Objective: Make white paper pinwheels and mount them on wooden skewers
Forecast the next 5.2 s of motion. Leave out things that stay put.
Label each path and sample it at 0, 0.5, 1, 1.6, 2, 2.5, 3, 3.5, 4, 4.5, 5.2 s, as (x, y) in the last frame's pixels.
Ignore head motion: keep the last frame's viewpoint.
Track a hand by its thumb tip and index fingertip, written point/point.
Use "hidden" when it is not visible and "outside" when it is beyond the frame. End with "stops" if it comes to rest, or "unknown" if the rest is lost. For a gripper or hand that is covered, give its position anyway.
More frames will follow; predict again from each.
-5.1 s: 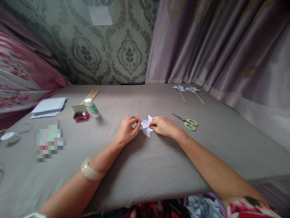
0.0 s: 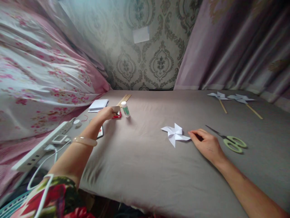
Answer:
white paper pinwheel: (175, 134) (175, 134) (175, 134) (175, 134) (175, 134) (175, 134) (175, 134) (175, 134) (175, 134) (176, 133) (181, 133)
small metal thumbtack: hidden hidden hidden (133, 114) (159, 120) (187, 132) (188, 133) (187, 133) (193, 129) (191, 129) (194, 129)
left hand: (115, 117)/(113, 117) (117, 115)/(115, 116) (115, 109)/(113, 113) (133, 114)/(132, 115) (159, 119)/(157, 122) (193, 131)/(187, 136) (192, 132)/(185, 137) (194, 132)/(186, 137) (172, 118)/(171, 120) (174, 127)/(172, 128) (180, 127)/(175, 127)
right hand: (190, 133)/(189, 135) (190, 133)/(189, 135) (190, 133)/(189, 135) (193, 131)/(191, 134) (192, 131)/(190, 134) (189, 136)/(188, 133) (189, 135)/(189, 136) (189, 135)/(188, 138) (194, 130)/(193, 129) (192, 131)/(190, 131) (196, 130)/(194, 131)

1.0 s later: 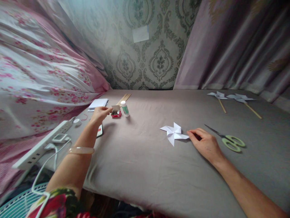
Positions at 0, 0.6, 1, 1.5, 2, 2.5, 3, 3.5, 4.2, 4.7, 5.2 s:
white paper pinwheel: (174, 133) (174, 133) (174, 133) (174, 133) (174, 133) (174, 133) (174, 133) (175, 132) (180, 132) (186, 123) (189, 124)
small metal thumbtack: hidden (132, 113) (158, 119) (185, 131) (186, 132) (186, 132) (192, 128) (189, 128) (192, 128) (200, 126) (200, 126)
left hand: (114, 108)/(112, 112) (132, 113)/(131, 114) (158, 119)/(156, 121) (191, 130)/(185, 135) (190, 131)/(183, 136) (192, 131)/(184, 136) (171, 117)/(170, 119) (173, 126)/(171, 127) (178, 126)/(174, 126) (184, 121)/(180, 118) (188, 124)/(183, 121)
right hand: (188, 132)/(187, 135) (191, 130)/(189, 133) (190, 130)/(188, 133) (187, 134)/(186, 132) (187, 134)/(187, 135) (188, 134)/(186, 136) (192, 129)/(192, 128) (190, 130)/(189, 130) (194, 129)/(192, 130) (202, 128)/(200, 127) (203, 128)/(201, 129)

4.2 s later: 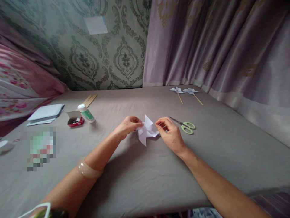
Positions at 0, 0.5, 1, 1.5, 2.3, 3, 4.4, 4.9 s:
white paper pinwheel: (147, 130) (150, 121) (152, 120) (153, 121) (154, 121) stops
left hand: (145, 124)/(142, 125) (148, 119)/(145, 116) (151, 121)/(147, 119) (154, 122)/(151, 119) (156, 123)/(155, 120) (156, 123)/(155, 121) (156, 125)/(156, 122) (155, 127)/(155, 123)
right hand: (157, 125)/(156, 126) (162, 123)/(161, 123) (162, 123)/(161, 124) (158, 125)/(157, 125) (158, 125)/(157, 126) (157, 126)/(157, 126) (157, 127)/(157, 128) (156, 127)/(157, 129)

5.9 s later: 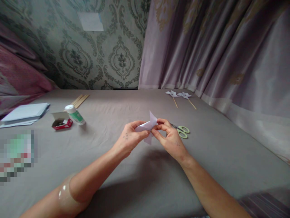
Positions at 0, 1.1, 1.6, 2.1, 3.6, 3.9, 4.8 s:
white paper pinwheel: (150, 127) (149, 128) (140, 123) (134, 122) (135, 126) stops
left hand: (150, 133)/(151, 127) (149, 134)/(149, 129) (140, 127)/(141, 124) (133, 125)/(134, 123) (135, 128)/(134, 127) stops
right hand: (152, 129)/(152, 132) (149, 131)/(148, 127) (140, 125)/(139, 123) (133, 123)/(134, 121) (135, 127)/(135, 127) stops

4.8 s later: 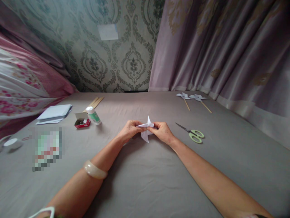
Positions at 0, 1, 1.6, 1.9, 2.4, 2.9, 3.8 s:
white paper pinwheel: (147, 127) (145, 123) (149, 120) (146, 123) (146, 124) (145, 119) (151, 130)
left hand: (148, 129)/(147, 129) (146, 123)/(144, 121) (147, 123)/(145, 120) (145, 123)/(145, 121) (144, 123)/(146, 122) (142, 118)/(144, 121) (131, 115)/(135, 125)
right hand: (147, 128)/(147, 129) (153, 118)/(151, 118) (150, 121)/(151, 121) (151, 124)/(151, 124) (151, 124)/(150, 124) (154, 117)/(149, 121) (150, 128)/(151, 126)

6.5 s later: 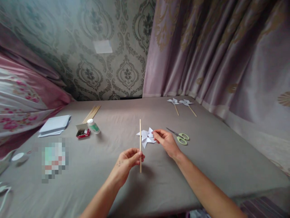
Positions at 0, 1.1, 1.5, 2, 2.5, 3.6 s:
white paper pinwheel: (148, 137) (148, 137) (148, 137) (147, 137) (148, 140) (153, 139)
wooden skewer: (140, 146) (137, 140) (137, 144) (135, 143) (135, 143) (131, 134)
left hand: (144, 152)/(143, 155) (142, 127)/(140, 127) (140, 131)/(137, 130) (138, 130)/(136, 127) (137, 130)/(137, 128) (137, 119)/(134, 119)
right hand: (152, 133)/(152, 135) (158, 126)/(158, 128) (153, 133)/(151, 131) (148, 139)/(147, 133) (148, 136)/(150, 136) (154, 140)/(156, 138)

